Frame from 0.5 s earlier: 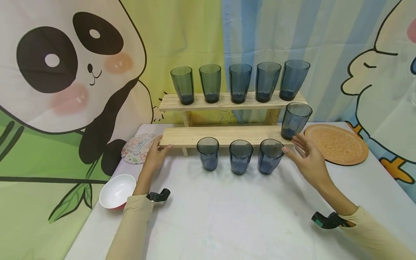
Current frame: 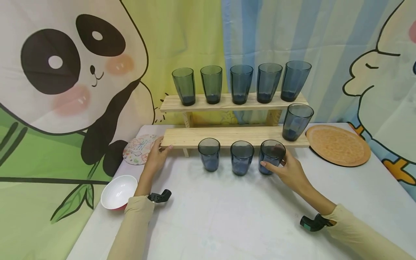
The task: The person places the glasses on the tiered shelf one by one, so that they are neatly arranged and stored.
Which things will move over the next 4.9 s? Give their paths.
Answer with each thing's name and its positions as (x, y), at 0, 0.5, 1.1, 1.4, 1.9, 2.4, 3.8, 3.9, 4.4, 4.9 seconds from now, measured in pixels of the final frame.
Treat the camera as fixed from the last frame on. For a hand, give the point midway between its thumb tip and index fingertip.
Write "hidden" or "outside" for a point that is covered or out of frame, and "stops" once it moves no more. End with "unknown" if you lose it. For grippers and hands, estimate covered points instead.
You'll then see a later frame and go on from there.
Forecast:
blue-gray drinking glass: (270, 157) (271, 157) (276, 139) (273, 128) (270, 124) stops
blue-gray drinking glass: (241, 158) (241, 158) (241, 158) (241, 158) (241, 158) (241, 158) (241, 158) (242, 158) (242, 158) (245, 146)
right hand: (266, 156) (266, 155) (271, 136) (269, 126) (266, 122) (266, 123) (247, 152) (242, 154) (238, 156) (241, 142)

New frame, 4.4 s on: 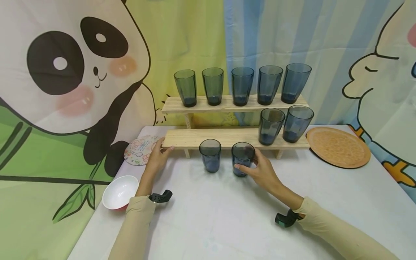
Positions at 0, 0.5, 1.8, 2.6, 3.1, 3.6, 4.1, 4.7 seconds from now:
blue-gray drinking glass: (242, 159) (246, 147) (235, 127) stops
blue-gray drinking glass: (211, 155) (211, 155) (211, 155) (211, 155) (210, 155) (211, 156) (208, 154) (195, 131)
right hand: (239, 156) (242, 143) (233, 121) (228, 150) (210, 149) (208, 150) (204, 147) (190, 123)

